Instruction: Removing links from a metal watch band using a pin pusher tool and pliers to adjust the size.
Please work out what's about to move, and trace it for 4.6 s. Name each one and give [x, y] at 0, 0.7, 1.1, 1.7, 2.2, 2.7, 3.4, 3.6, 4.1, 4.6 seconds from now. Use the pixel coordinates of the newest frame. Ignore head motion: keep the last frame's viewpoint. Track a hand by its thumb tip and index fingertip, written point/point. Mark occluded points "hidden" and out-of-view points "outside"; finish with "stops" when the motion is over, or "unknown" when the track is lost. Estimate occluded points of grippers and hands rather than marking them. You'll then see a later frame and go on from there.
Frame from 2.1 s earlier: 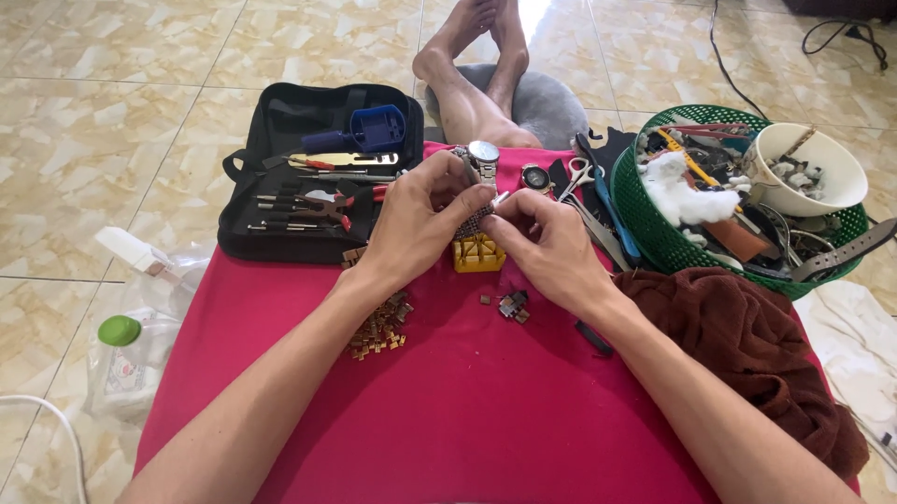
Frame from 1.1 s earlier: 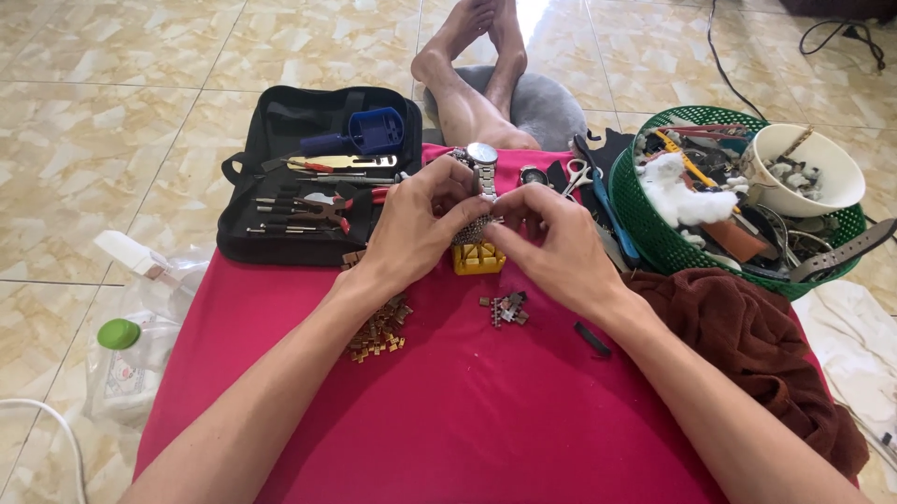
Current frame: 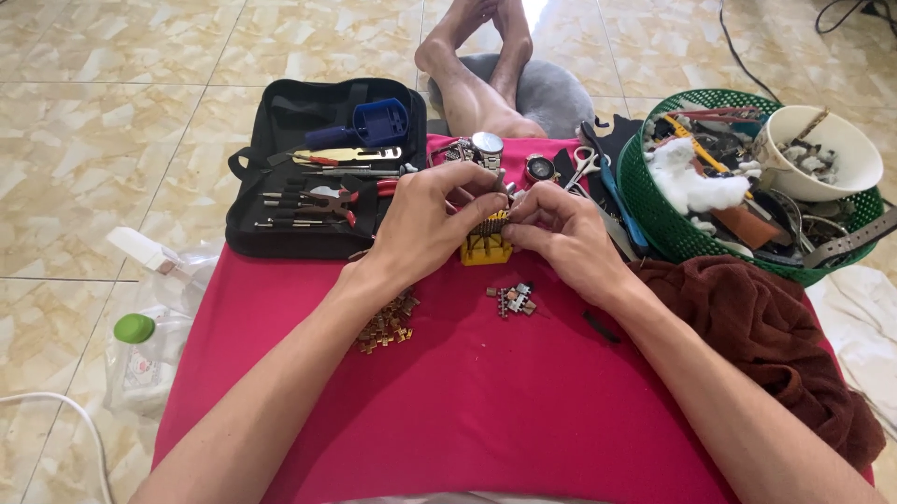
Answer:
metal pin punch: [500, 182] [496, 193] [491, 179] [496, 192] [496, 184] [495, 183] [501, 185] [504, 194] [506, 196] [510, 200]
small watchmaker's hammer: [512, 189] [512, 189] [512, 189] [512, 189] [512, 189] [512, 189] [512, 189] [512, 189] [534, 209] [537, 209]
left hand: [500, 198]/[499, 188] [489, 210]/[499, 196] [492, 200]/[499, 179] [495, 210]/[498, 193] [491, 197]/[494, 189] [494, 194]/[497, 187] [508, 197]/[500, 189] [509, 204]/[506, 195] [505, 208]/[511, 196] [507, 214]/[514, 199]
right hand: [511, 234]/[511, 223] [500, 249]/[500, 214] [508, 232]/[506, 220] [516, 224]/[508, 217] [517, 228]/[509, 219] [513, 228]/[507, 219] [513, 230]/[507, 221] [511, 231]/[507, 222] [545, 222]/[549, 211] [547, 218]/[535, 208]

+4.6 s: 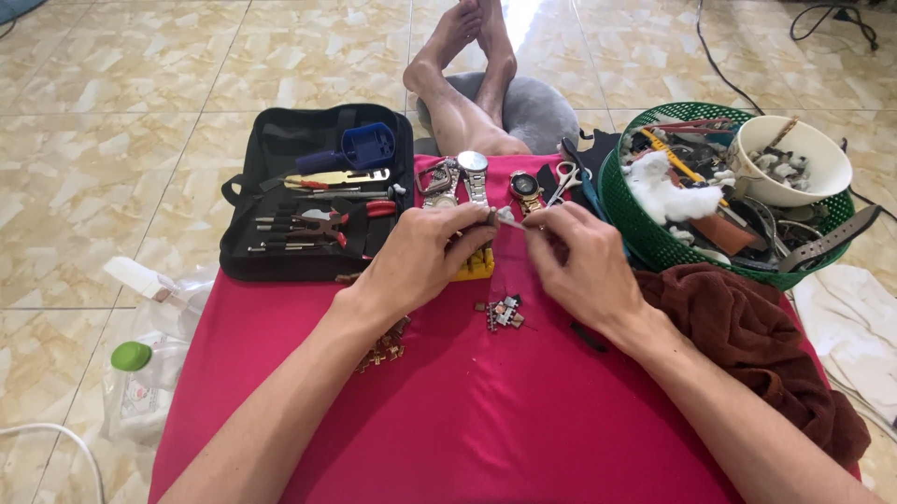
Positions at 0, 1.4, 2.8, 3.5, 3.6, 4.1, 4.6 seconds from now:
metal link watch band: [476, 248] [472, 246] [459, 234] [437, 222] [440, 225] [454, 244] [456, 251]
metal pin punch: [492, 217] [482, 216] [457, 191] [430, 169] [433, 175] [447, 196] [449, 203]
small watchmaker's hammer: [519, 225] [514, 199] [495, 240] [483, 232] stops
left hand: [489, 231]/[497, 216] [479, 233]/[493, 213] [468, 213]/[474, 202] [452, 194]/[455, 179] [456, 196]/[458, 181] [466, 196]/[465, 195] [473, 231]/[468, 214]
right hand: [529, 233]/[518, 224] [545, 225]/[532, 212] [496, 251]/[493, 231] [501, 304]/[503, 302] [504, 307]/[506, 301] [478, 253]/[473, 251] [500, 278]/[493, 276]

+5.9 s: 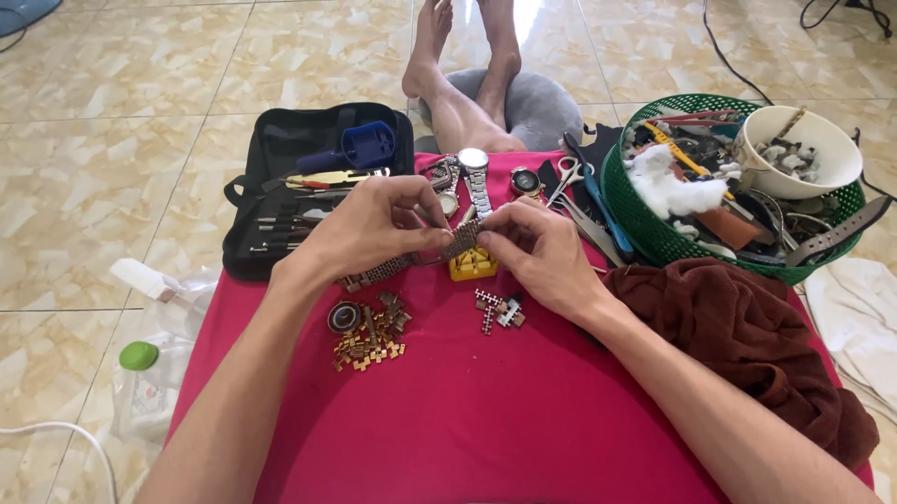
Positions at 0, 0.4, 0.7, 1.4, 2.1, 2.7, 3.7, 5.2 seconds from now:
metal link watch band: [451, 245] [465, 237] [467, 237] [469, 241] [458, 239] [466, 242] [458, 238] [455, 239]
left hand: [444, 245]/[443, 227] [448, 241]/[446, 224] [453, 242]/[451, 225] [458, 244]/[452, 228] [460, 214]/[478, 197] [454, 228]/[473, 216] [411, 210]/[449, 213] [445, 212]/[455, 204]

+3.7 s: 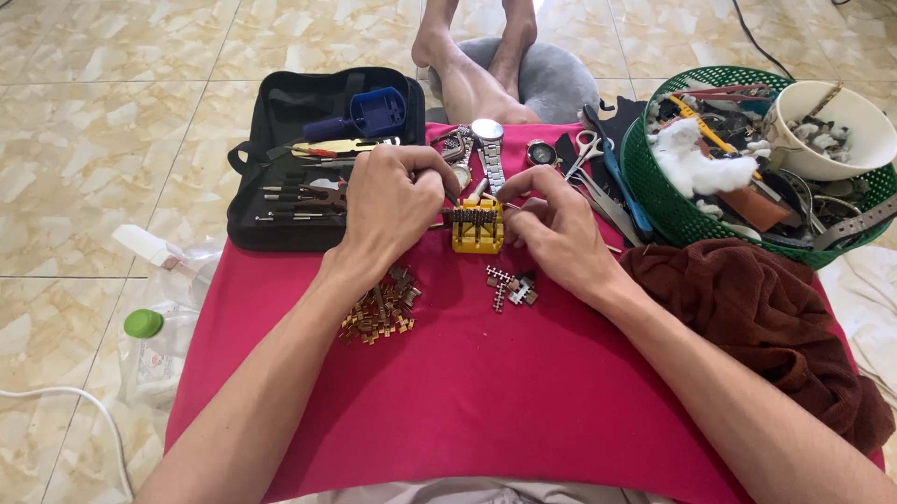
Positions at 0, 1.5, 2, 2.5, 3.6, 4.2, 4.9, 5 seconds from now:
metal pin punch: hidden hidden [450, 167] [456, 154] [468, 172] [479, 179] [474, 190] [474, 190]
small watchmaker's hammer: [481, 190] [481, 190] [481, 190] [481, 190] [481, 190] [515, 204] [516, 178] [519, 173]
left hand: [422, 186]/[462, 190] [457, 189]/[468, 181] [462, 186]/[474, 166] [469, 171]/[474, 159] [474, 188]/[476, 190] [483, 190]/[490, 191] [474, 201]/[488, 194] [472, 200]/[488, 190]
right hand: [516, 217]/[502, 202] [492, 220]/[488, 207] [495, 219]/[489, 207] [491, 221]/[487, 207] [491, 220]/[487, 209] [539, 194]/[524, 182] [538, 196]/[532, 188] [542, 193]/[532, 184]

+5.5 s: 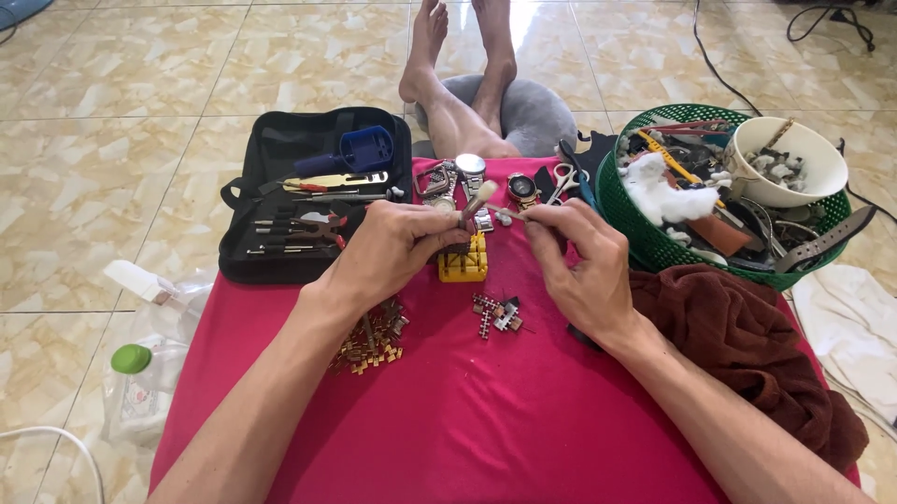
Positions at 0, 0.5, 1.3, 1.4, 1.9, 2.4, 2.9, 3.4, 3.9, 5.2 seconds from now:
metal link watch band: [457, 246] [456, 249] [454, 251] [453, 251] [453, 253] [456, 253] [454, 253] [454, 254] [450, 249] [418, 252]
metal pin punch: [461, 221] [463, 224] [461, 228] [459, 227] [460, 230] [464, 230] [462, 230] [462, 231] [455, 218] [420, 188]
small watchmaker's hammer: [505, 211] [497, 210] [495, 206] [491, 208] [482, 199] [482, 201] [482, 204] [501, 197] [482, 235] [454, 234]
left hand: [460, 233]/[473, 221] [463, 235]/[473, 220] [462, 240]/[472, 224] [459, 237]/[470, 223] [462, 245]/[470, 225] [464, 242]/[472, 222] [459, 245]/[470, 222] [464, 243]/[472, 224] [459, 238]/[465, 223] [449, 208]/[439, 191]
right hand: [530, 221]/[519, 214] [527, 220]/[516, 212] [528, 218]/[516, 210] [524, 218]/[511, 212] [529, 214]/[519, 209] [534, 211]/[521, 207] [534, 212]/[519, 208] [545, 203]/[535, 195] [519, 238]/[521, 234] [496, 286]/[504, 298]

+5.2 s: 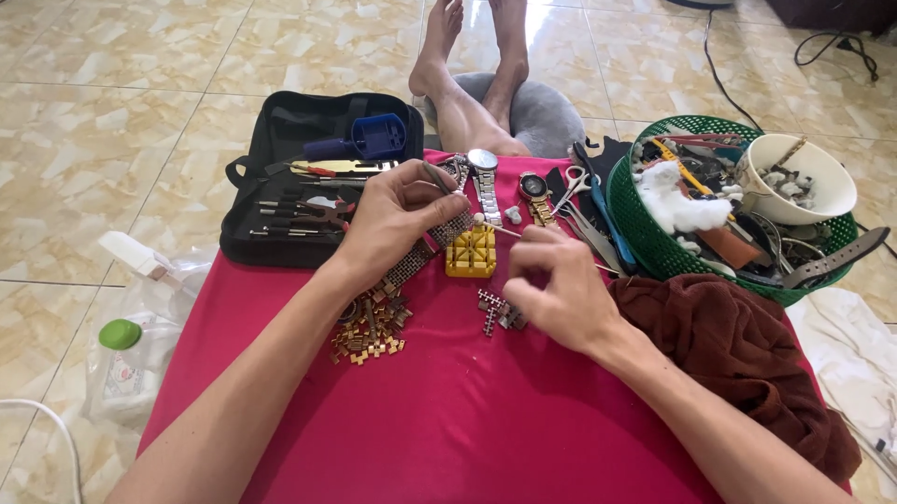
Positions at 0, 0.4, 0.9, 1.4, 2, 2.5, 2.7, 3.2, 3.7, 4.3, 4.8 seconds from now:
metal link watch band: [432, 244] [436, 246] [439, 245] [439, 245] [440, 246] [440, 246] [442, 246] [454, 237] [463, 225] [464, 224] [472, 233]
metal pin punch: [439, 179] [444, 183] [434, 180] [443, 185] [445, 184] [447, 186] [446, 186] [439, 174] [419, 184] [437, 199] [443, 202]
loose silver band links: [499, 311] [499, 311] [499, 311] [499, 311] [494, 312] [501, 330] stops
left hand: [467, 201]/[457, 184] [470, 200]/[468, 192] [459, 183]/[457, 203] [467, 195]/[463, 208] [469, 194]/[464, 208] [469, 194]/[464, 210] [467, 191]/[464, 205] [457, 181]/[466, 199] [457, 238]/[423, 235] [454, 238]/[415, 218] [460, 244]/[425, 227]
right hand: [509, 283]/[516, 296] [479, 223]/[482, 226] [482, 231]/[480, 237] [500, 249]/[500, 249] [515, 301]/[495, 293] [518, 287]/[491, 290] [488, 231]/[488, 225] [475, 240]/[477, 236] [485, 230]/[485, 226] [468, 277]/[477, 213] [496, 232]/[488, 220]

